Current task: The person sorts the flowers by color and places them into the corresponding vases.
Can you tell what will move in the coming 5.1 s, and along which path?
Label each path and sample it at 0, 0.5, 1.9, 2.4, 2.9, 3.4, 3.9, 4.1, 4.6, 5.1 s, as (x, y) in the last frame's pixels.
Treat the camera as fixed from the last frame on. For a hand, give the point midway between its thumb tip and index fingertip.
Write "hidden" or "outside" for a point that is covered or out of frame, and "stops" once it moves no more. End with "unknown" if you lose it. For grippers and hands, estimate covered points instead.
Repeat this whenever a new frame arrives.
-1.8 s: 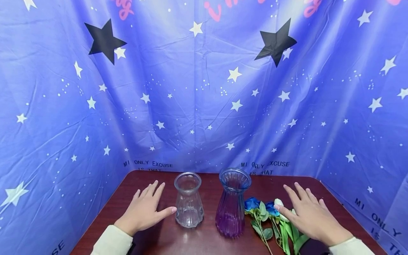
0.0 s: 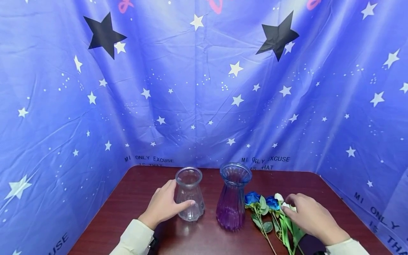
white tulip with green stem and leaf: (289, 228) (289, 228) (286, 229) (286, 229) (285, 230) (286, 229) (287, 226) (288, 225) (288, 223) (287, 218)
right hand: (289, 207) (292, 213) (293, 223) (295, 225) (294, 227) (295, 225) (295, 220) (295, 218) (297, 216) (295, 212)

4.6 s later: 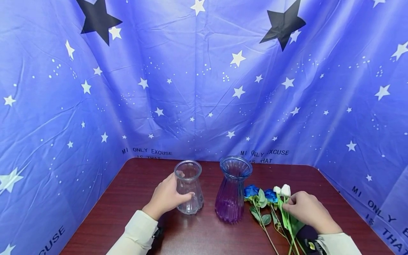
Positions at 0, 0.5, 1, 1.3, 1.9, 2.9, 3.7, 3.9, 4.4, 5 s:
white tulip with green stem and leaf: (287, 217) (287, 213) (285, 207) (285, 204) (284, 197) (280, 190) (277, 182) (277, 182) (281, 182) (279, 185)
right hand: (296, 210) (294, 206) (293, 201) (291, 198) (290, 191) (288, 179) (286, 175) (285, 174) (285, 179) (286, 183)

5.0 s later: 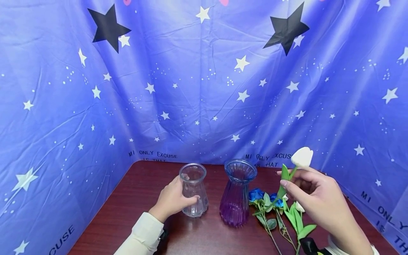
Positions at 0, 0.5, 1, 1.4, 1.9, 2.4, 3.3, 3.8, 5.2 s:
white tulip with green stem and leaf: (283, 188) (279, 182) (275, 179) (273, 175) (266, 170) (261, 172) (241, 166) (232, 168) (216, 173)
right hand: (290, 185) (287, 174) (288, 171) (290, 172) (284, 169) (278, 171) (257, 164) (246, 166) (227, 175)

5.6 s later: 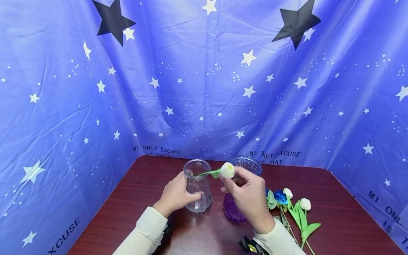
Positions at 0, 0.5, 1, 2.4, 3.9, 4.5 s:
white tulip with green stem and leaf: (214, 174) (211, 174) (204, 173) (186, 168) stops
right hand: (227, 175) (223, 175) (213, 173) (192, 170) (192, 172) (202, 180)

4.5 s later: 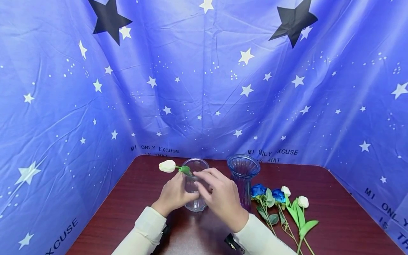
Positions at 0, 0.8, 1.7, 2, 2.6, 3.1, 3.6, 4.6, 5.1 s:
right hand: (200, 179) (217, 186) (250, 176) (268, 167) (289, 165) (295, 176) (299, 187) (299, 201) (300, 206)

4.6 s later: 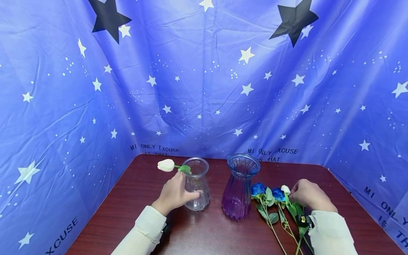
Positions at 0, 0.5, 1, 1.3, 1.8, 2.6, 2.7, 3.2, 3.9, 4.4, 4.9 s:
white tulip with green stem and leaf: (293, 210) (293, 210) (292, 211) (292, 211) (292, 211) (294, 209) (294, 208) (297, 203) (298, 196) (299, 191) (300, 185)
right hand: (299, 200) (300, 205) (296, 207) (295, 207) (299, 207) (304, 203) (305, 201) (305, 195) (303, 181) (304, 173) (309, 166)

